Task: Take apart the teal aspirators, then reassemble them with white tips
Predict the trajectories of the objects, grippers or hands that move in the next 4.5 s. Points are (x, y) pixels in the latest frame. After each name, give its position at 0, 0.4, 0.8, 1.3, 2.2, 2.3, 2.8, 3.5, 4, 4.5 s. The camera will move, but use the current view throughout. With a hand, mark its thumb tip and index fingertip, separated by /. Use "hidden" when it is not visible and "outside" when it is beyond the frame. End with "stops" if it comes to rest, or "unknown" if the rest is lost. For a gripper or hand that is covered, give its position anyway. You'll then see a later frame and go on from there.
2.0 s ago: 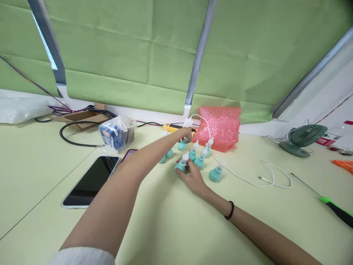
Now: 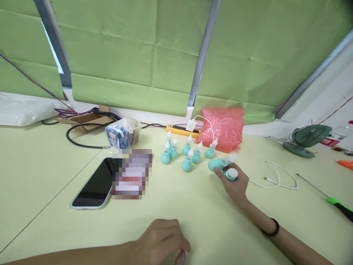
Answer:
teal aspirator bulb: (229, 174) (207, 214) (207, 201) (209, 200) (210, 195) (210, 195) (206, 206) (211, 205) (219, 189) (218, 201)
teal aspirator bulb: (215, 165) (195, 198) (195, 191) (197, 192) (198, 188) (198, 188) (194, 194) (198, 192) (208, 181) (206, 188)
white aspirator tip: (232, 158) (180, 213) (180, 194) (181, 196) (171, 187) stops
white aspirator tip: (233, 173) (196, 227) (198, 209) (202, 207) (204, 198) (202, 199) (198, 214) (197, 203) (187, 186) hidden
clear plastic aspirator collar: (224, 161) (187, 206) (186, 192) (188, 193) (190, 186) (189, 185) (185, 196) (193, 185) (198, 178) (197, 192)
clear plastic aspirator collar: (215, 193) (202, 219) (202, 204) (205, 202) (206, 195) (206, 196) (201, 210) (205, 212) (213, 191) (213, 212)
left hand: (185, 253)/(194, 264) (188, 221)/(185, 204) (180, 193)/(183, 193) (182, 194)/(182, 193) (174, 188)/(175, 184) (176, 190)/(178, 178) (195, 224)/(196, 207) (196, 205)/(195, 203) (192, 194)/(186, 186) (196, 193)/(196, 197)
right hand: (215, 169)/(222, 170) (200, 208)/(191, 198) (196, 197)/(191, 187) (196, 199)/(192, 189) (196, 193)/(193, 183) (196, 193)/(193, 183) (196, 202)/(190, 192) (201, 197)/(197, 188) (206, 186)/(203, 177) (207, 194)/(203, 189)

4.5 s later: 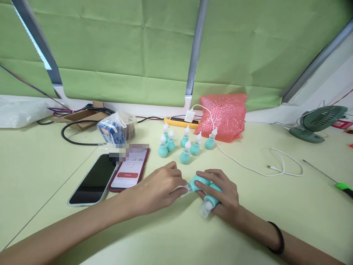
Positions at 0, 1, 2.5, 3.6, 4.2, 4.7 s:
teal aspirator bulb: (212, 197) (213, 201) (208, 208) (206, 211) (206, 210) (207, 208)
teal aspirator bulb: (199, 183) (199, 186) (201, 192) stops
clear plastic aspirator collar: (206, 209) (204, 214) (199, 217) stops
left hand: (187, 189)/(187, 193) (180, 189)/(177, 197) (202, 208)/(197, 211) (194, 218)/(194, 225) (199, 213)/(197, 218) (197, 211)/(199, 218)
right hand: (201, 189)/(195, 185) (204, 192)/(195, 190) (205, 202)/(192, 192) (207, 205)/(193, 192) (209, 204)/(193, 190) (208, 200)/(194, 189)

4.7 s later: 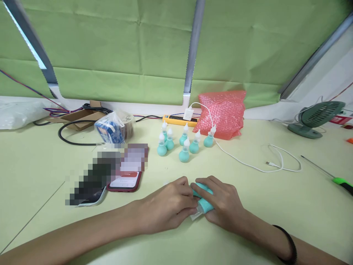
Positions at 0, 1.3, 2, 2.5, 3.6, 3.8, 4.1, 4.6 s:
teal aspirator bulb: (206, 205) (205, 209) (205, 211) (213, 204) (210, 232) (209, 238) (211, 223) (209, 219)
teal aspirator bulb: (201, 190) (201, 194) (193, 197) (196, 197) (192, 227) (191, 232) (193, 218) (190, 215)
clear plastic aspirator collar: hidden hidden (179, 197) (184, 196) (177, 170) (187, 169) (189, 177) (189, 174)
clear plastic aspirator collar: (196, 213) (195, 216) (194, 218) (206, 213) (204, 248) (203, 254) (204, 233) (201, 227)
left hand: (196, 209)/(197, 216) (188, 205)/(184, 208) (166, 167)/(163, 171) (191, 207)/(179, 193) (190, 173)/(182, 173) (191, 175)/(188, 169) (188, 180)/(189, 175) (187, 177)/(192, 171)
right hand: (206, 197)/(193, 187) (207, 206)/(189, 195) (195, 204)/(187, 194) (195, 208)/(189, 191) (197, 236)/(184, 220) (197, 242)/(184, 227) (196, 226)/(185, 213) (192, 227)/(182, 214)

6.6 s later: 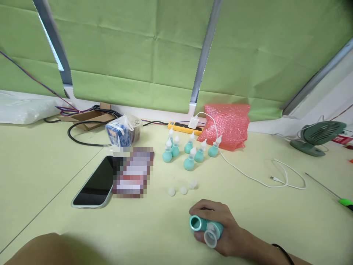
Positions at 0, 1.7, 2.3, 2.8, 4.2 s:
teal aspirator bulb: (216, 229) hidden hidden (223, 212) (228, 199)
teal aspirator bulb: (198, 223) hidden (205, 223) (206, 203) (211, 191)
clear plastic aspirator collar: (211, 236) hidden (217, 213) (213, 208) (191, 171)

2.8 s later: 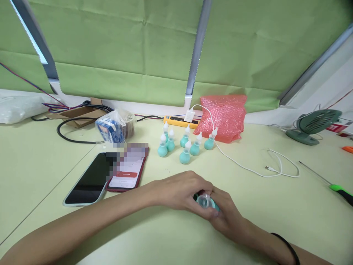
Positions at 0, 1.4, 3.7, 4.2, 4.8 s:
teal aspirator bulb: (214, 205) (219, 192) (221, 168) stops
teal aspirator bulb: (197, 197) (202, 184) (203, 163) stops
clear plastic aspirator collar: (204, 202) (182, 165) (177, 168) stops
white aspirator tip: (188, 145) (188, 145) (188, 145) (191, 165) (197, 205)
left hand: (214, 213)/(201, 203) (196, 174)/(182, 174) unknown
right hand: (203, 205)/(200, 208) (204, 190)/(200, 185) (217, 153)/(224, 146) (187, 151)/(182, 144) (187, 214)/(188, 213)

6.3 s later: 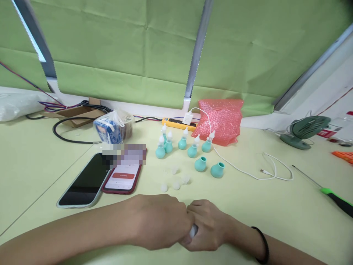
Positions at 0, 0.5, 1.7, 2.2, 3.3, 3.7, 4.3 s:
teal aspirator bulb: hidden (195, 225) hidden (203, 206) (202, 207) (201, 206) (199, 197)
white aspirator tip: (193, 231) (181, 205) (167, 176) (167, 176) (167, 176) (167, 176) hidden
left hand: (167, 227)/(170, 234) (174, 204)/(169, 206) (191, 217)/(195, 218) (188, 199)/(187, 203) (186, 206)/(183, 214) (185, 208)/(180, 219) (185, 185)/(183, 191)
right hand: (179, 233)/(189, 230) (199, 236)/(181, 233) (191, 205)/(192, 205) (192, 208)/(196, 207) (191, 204)/(195, 209) (191, 204)/(197, 212) (188, 197)/(190, 199)

